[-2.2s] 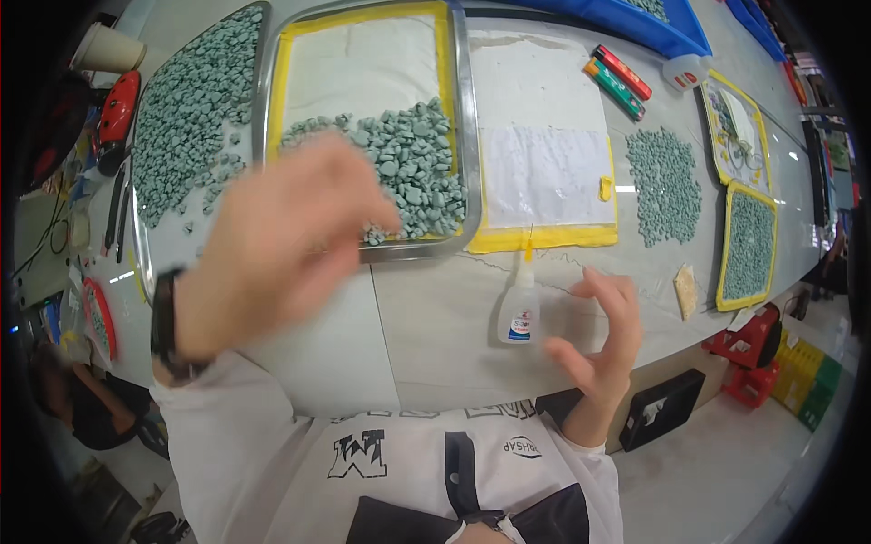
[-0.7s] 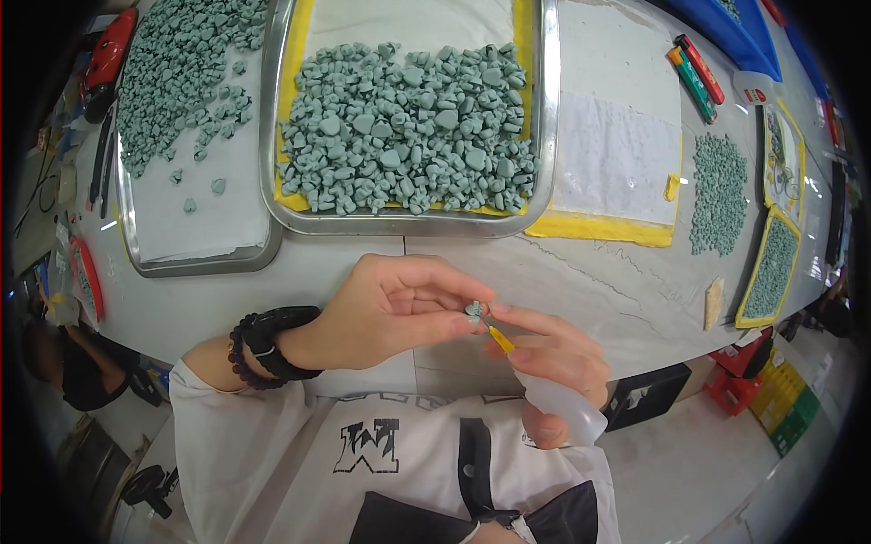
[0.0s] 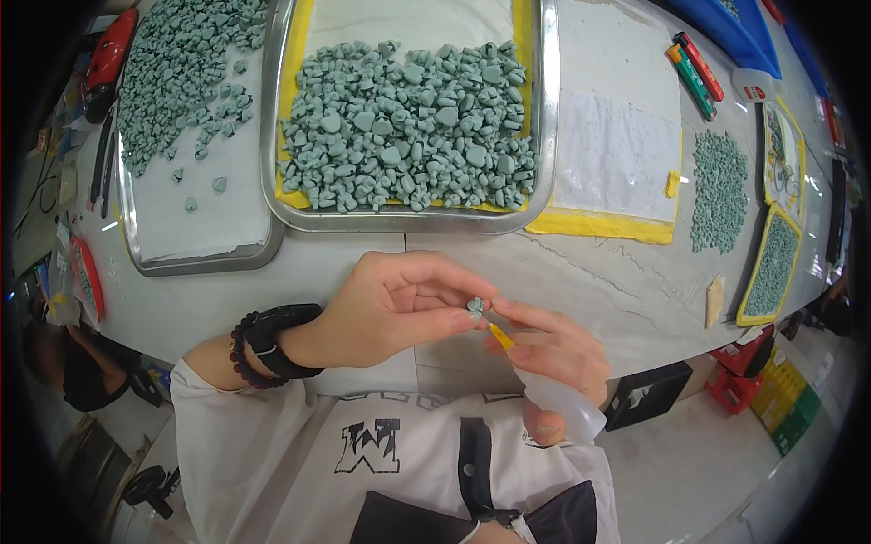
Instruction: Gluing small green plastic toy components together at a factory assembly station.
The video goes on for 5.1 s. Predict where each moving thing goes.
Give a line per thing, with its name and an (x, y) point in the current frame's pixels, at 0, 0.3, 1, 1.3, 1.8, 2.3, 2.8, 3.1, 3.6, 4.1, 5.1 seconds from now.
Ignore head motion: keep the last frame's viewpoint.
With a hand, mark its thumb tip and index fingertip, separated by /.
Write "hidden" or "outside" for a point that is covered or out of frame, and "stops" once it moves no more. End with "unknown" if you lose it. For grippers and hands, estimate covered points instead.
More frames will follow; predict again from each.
clear glue bottle with yellow nozzle: (555, 398) (555, 399) (569, 402) (588, 312) (595, 275) stops
green plastic toy body piece: (476, 307) (476, 307) (481, 305) (454, 302) (461, 298) (473, 326) (475, 334) (471, 336) (471, 343) (472, 325) (473, 332)
tiny green plastic part: hidden hidden hidden hidden hidden hidden (492, 313) (482, 326) (487, 338) (481, 356) (481, 332)
right hand: (543, 435)/(517, 350) (539, 426)/(511, 349) (555, 433)/(528, 357) (572, 302)/(577, 286) (710, 197)/(715, 190) (525, 318)/(521, 315) (498, 313)/(509, 310) (493, 329)/(499, 321) (499, 343)/(506, 332) (497, 352)/(503, 351) (484, 334)/(496, 325)

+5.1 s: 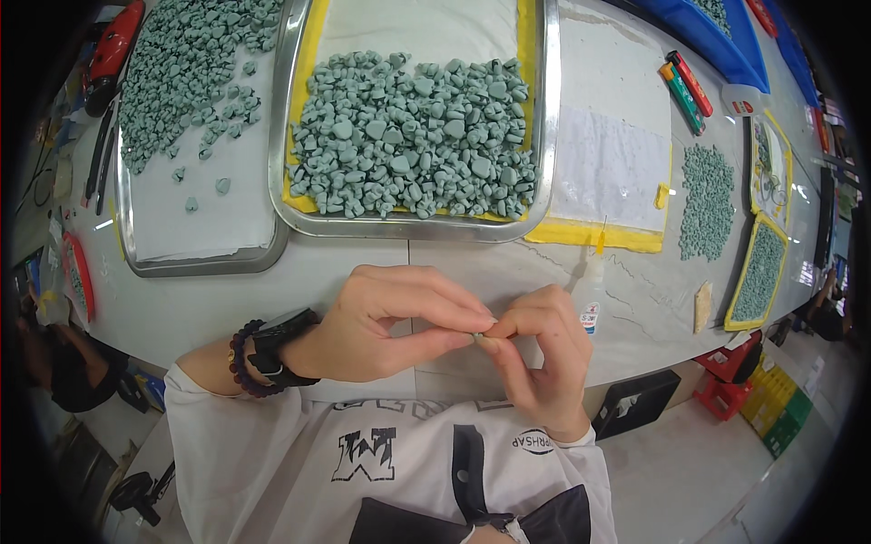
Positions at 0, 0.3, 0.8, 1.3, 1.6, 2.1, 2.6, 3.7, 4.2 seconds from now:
tiny green plastic part: (482, 336) (484, 346) (480, 353) (480, 355) (480, 338) hidden hidden hidden hidden
left hand: (451, 340)/(476, 328) (450, 354)/(477, 341) (449, 361)/(478, 347) (453, 349)/(481, 332) (450, 339)/(481, 328) (451, 344)/(482, 336) (448, 348)/(478, 341) (447, 335)/(469, 324) (446, 337)/(468, 327)
right hand: (484, 339)/(498, 329) (484, 343)/(508, 335) (482, 353)/(504, 342) (483, 346)/(496, 351) (487, 340)/(501, 336) (482, 343)/(505, 336) (480, 346)/(501, 340) (486, 342)/(492, 331) (490, 339)/(493, 331)

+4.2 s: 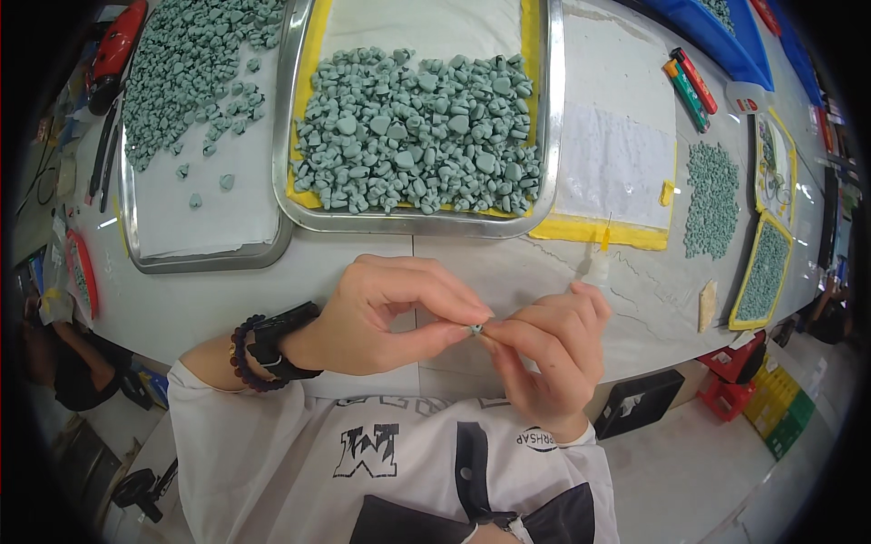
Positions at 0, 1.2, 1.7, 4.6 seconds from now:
right hand: (494, 336)/(497, 328) (491, 341)/(491, 326) (490, 337)/(493, 321) outside/(734, 537)

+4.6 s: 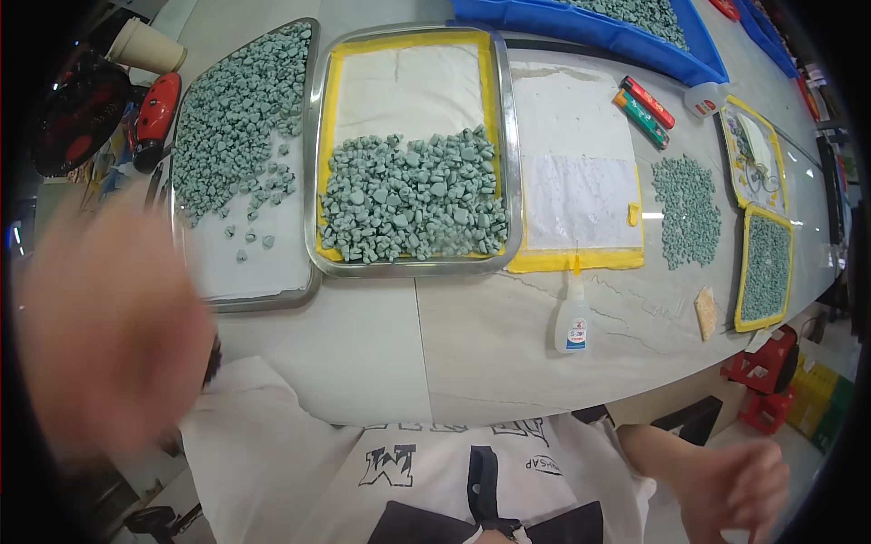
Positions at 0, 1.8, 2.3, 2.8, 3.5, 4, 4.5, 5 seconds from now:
clear glue bottle with yellow nozzle: (572, 317) (572, 317) (572, 317) (572, 317) (592, 388) (563, 384) stops
green plastic toy body piece: hidden (478, 352) (489, 344) (485, 332) (495, 322) stops
left hand: (201, 306)/(219, 307) (467, 364)/(491, 353) (473, 347)/(499, 331) (471, 340)/(494, 325) (479, 330)/(498, 309) (479, 333)/(497, 313) unknown

